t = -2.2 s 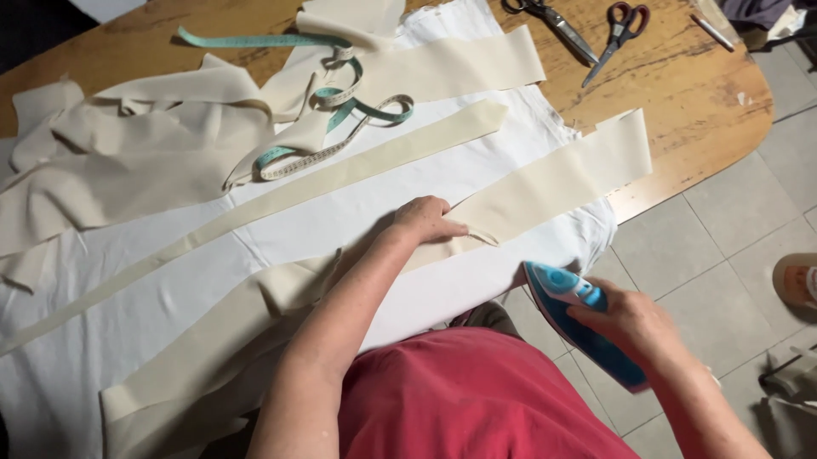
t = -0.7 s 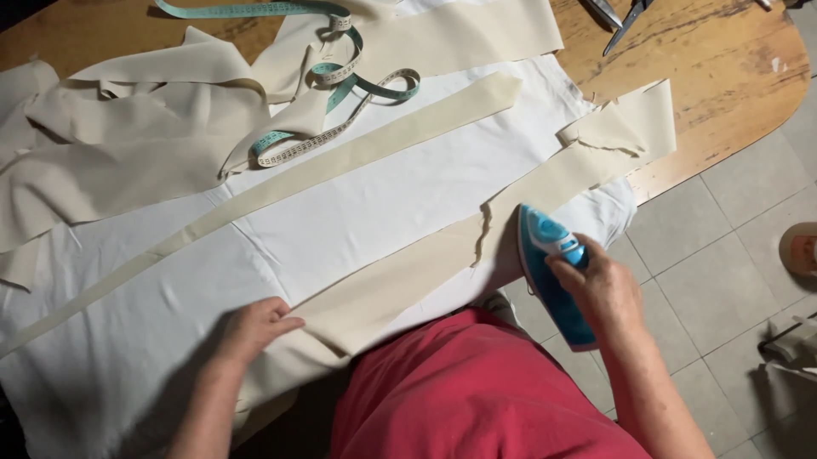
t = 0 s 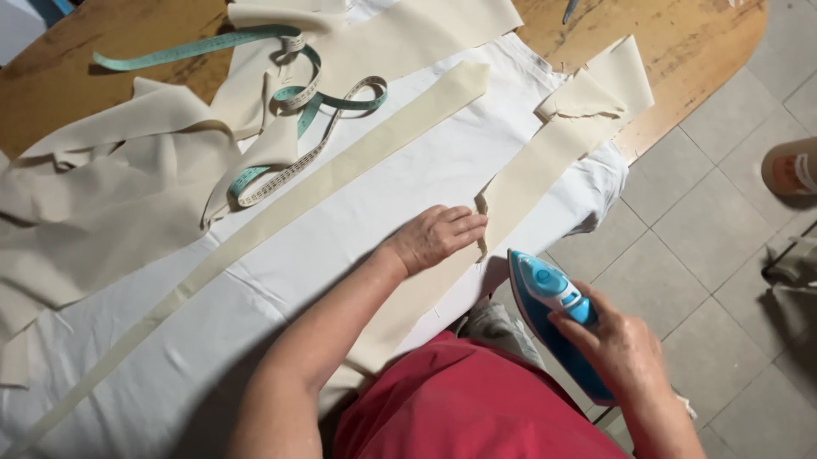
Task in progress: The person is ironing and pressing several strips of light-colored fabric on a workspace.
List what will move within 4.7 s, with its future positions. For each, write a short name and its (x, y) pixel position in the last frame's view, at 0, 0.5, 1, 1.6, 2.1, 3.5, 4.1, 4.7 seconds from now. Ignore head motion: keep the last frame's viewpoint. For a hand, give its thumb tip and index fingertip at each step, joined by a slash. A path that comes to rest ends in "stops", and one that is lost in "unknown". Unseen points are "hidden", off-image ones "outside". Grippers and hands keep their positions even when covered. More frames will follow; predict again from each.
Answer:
blue and white steam iron: (558, 319) (531, 329) (527, 330) (518, 327) (517, 326) (518, 329) (596, 148) (606, 155)
left hand: (457, 228)/(483, 228) (466, 223)/(489, 224) (461, 225)/(485, 227) (457, 226)/(479, 228) (454, 225)/(477, 226) (454, 220)/(473, 224) (476, 231)/(473, 238) (474, 231)/(475, 233)
right hand: (556, 316)/(570, 284) (531, 337)/(550, 301) (524, 338)/(546, 303) (514, 334)/(537, 297) (512, 331)/(534, 297) (516, 332)/(538, 296) (605, 179)/(615, 181) (572, 193)/(590, 189)

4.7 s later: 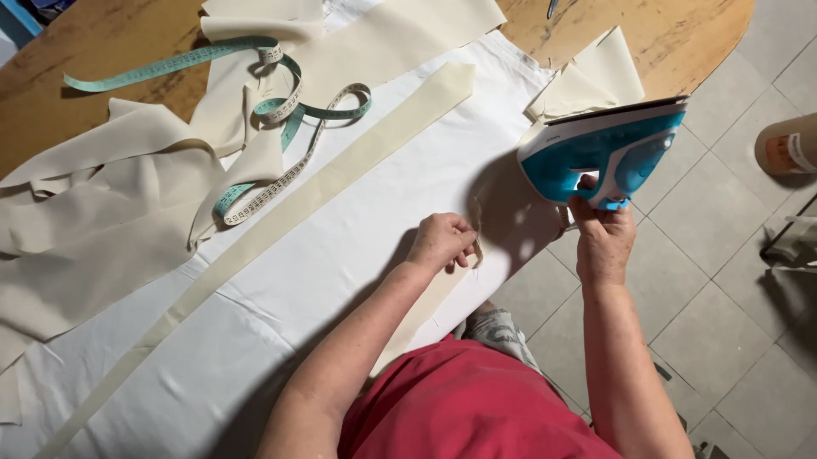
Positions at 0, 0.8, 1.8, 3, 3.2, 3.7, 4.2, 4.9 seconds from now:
right hand: (569, 194)/(588, 190) (479, 241)/(484, 244) (479, 242)/(483, 237) (486, 238)/(485, 238) stops

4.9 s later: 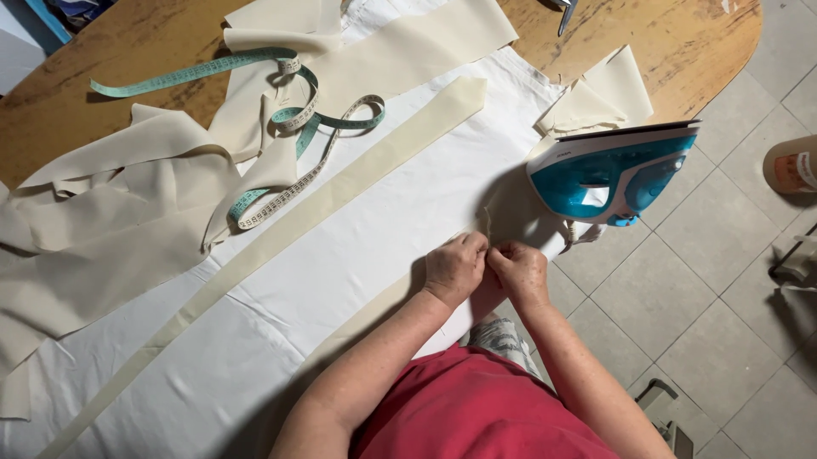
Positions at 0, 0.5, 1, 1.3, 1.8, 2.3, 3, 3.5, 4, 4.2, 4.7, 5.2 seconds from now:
left hand: (480, 253)/(482, 246) (448, 271)/(425, 254) (426, 278)/(412, 270) (463, 262)/(473, 246) (481, 247)/(485, 245) (476, 246)/(483, 248) (469, 250)/(478, 254) (471, 250)/(484, 254) (470, 251)/(492, 250) (467, 254)/(493, 252) (459, 259)/(488, 257) (462, 264)/(482, 258)
right hand: (494, 249)/(493, 250) (490, 254)/(489, 255) (486, 253)/(487, 254) (485, 251)/(487, 252) (487, 251)/(489, 250) (487, 252)/(489, 251) (483, 279)/(499, 268) (492, 276)/(497, 277) (492, 277)/(496, 277) (493, 276)/(496, 277) (495, 273)/(496, 275) (590, 217)/(610, 205)

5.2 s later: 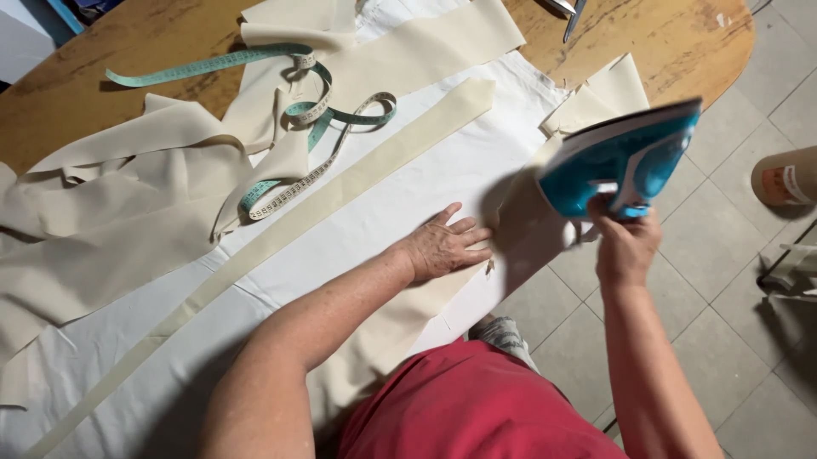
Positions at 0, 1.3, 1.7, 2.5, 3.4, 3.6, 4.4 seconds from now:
blue and white steam iron: (619, 162) (553, 282) (554, 282) (544, 282) (536, 306) (534, 310) (541, 304)
left hand: (468, 259)/(487, 253) (459, 256)/(486, 253) (460, 253)/(486, 251) (490, 211)/(491, 214) (488, 232)/(490, 242) stops
right hand: (595, 212)/(615, 201) (546, 285)/(575, 280) (546, 285)/(572, 279) (542, 286)/(563, 286) (531, 309)/(551, 314) (532, 317)/(553, 318) (533, 302)/(560, 311)

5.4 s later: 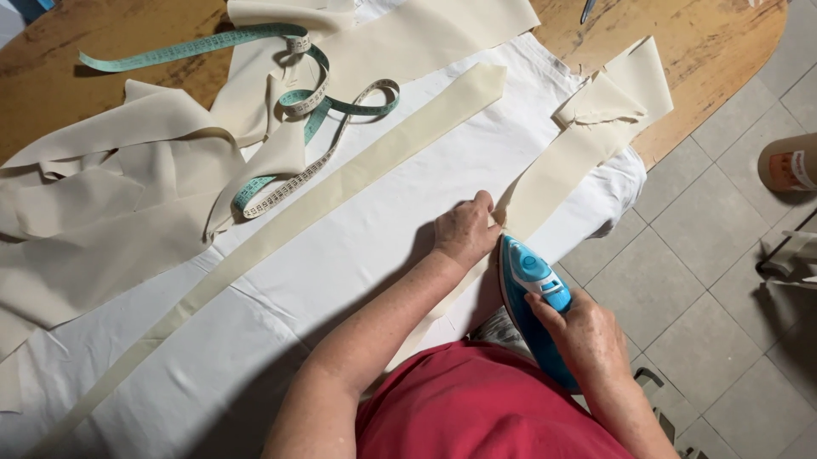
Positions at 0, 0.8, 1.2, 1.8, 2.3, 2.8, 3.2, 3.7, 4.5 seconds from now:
blue and white steam iron: (541, 302) (541, 293) (541, 295) (541, 288) (543, 289) (537, 284) (534, 280) (535, 286) (533, 278)
wide cream fabric strip with seams: (506, 227) (507, 217) (507, 218) (509, 212) (508, 213) (507, 210) (498, 209) (498, 212) (505, 208)
left hand: (501, 221)/(487, 210) (495, 206)/(497, 214) (494, 205)/(493, 209) (491, 207)/(493, 204) (492, 209)/(493, 208) (491, 208)/(492, 206) (482, 201)/(482, 194) (490, 204)/(487, 201) (488, 192)/(491, 195)
right hand: (530, 295)/(559, 318) (531, 283)/(557, 302) (528, 285)/(555, 304) (533, 278)/(556, 301) (532, 278)/(555, 299) (528, 275)/(551, 297) (526, 269)/(550, 292) (526, 276)/(550, 297) (523, 266)/(546, 290)

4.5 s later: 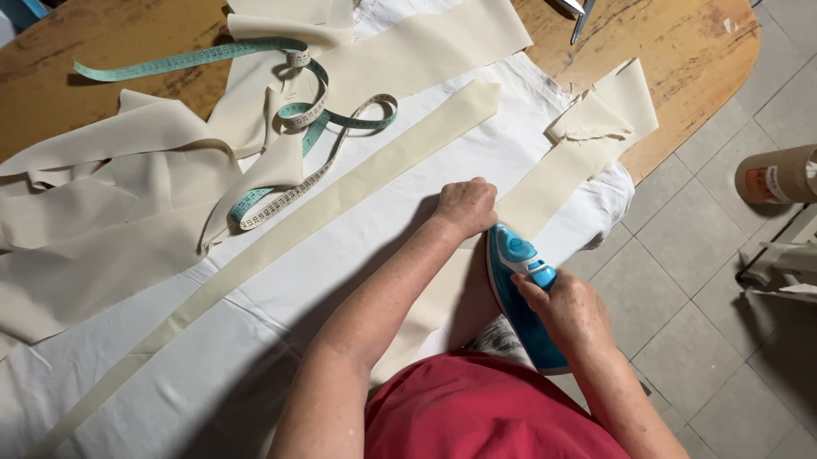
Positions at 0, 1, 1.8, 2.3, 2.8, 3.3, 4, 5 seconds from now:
blue and white steam iron: (529, 291) (521, 267) (517, 238) (470, 281) (396, 339) (496, 354) (535, 333) (524, 303)
wide cream fabric strip with seams: (499, 221) (478, 240) (474, 244) (444, 291) (489, 252) (489, 252) (496, 241) (490, 227)
left hand: (483, 205)/(486, 208) (455, 271)/(447, 268) (425, 313)/(419, 296) (284, 422)/(279, 411) (227, 415)/(214, 397) (421, 252)/(416, 240) (482, 215)/(479, 220) (473, 204)/(471, 197)
right hand: (519, 278)/(542, 302) (511, 246)/(536, 271) (504, 217)/(532, 236) (453, 275)/(485, 278) (369, 363)/(403, 341) (483, 376)/(512, 364) (529, 326)/(552, 337) (518, 289)/(542, 307)

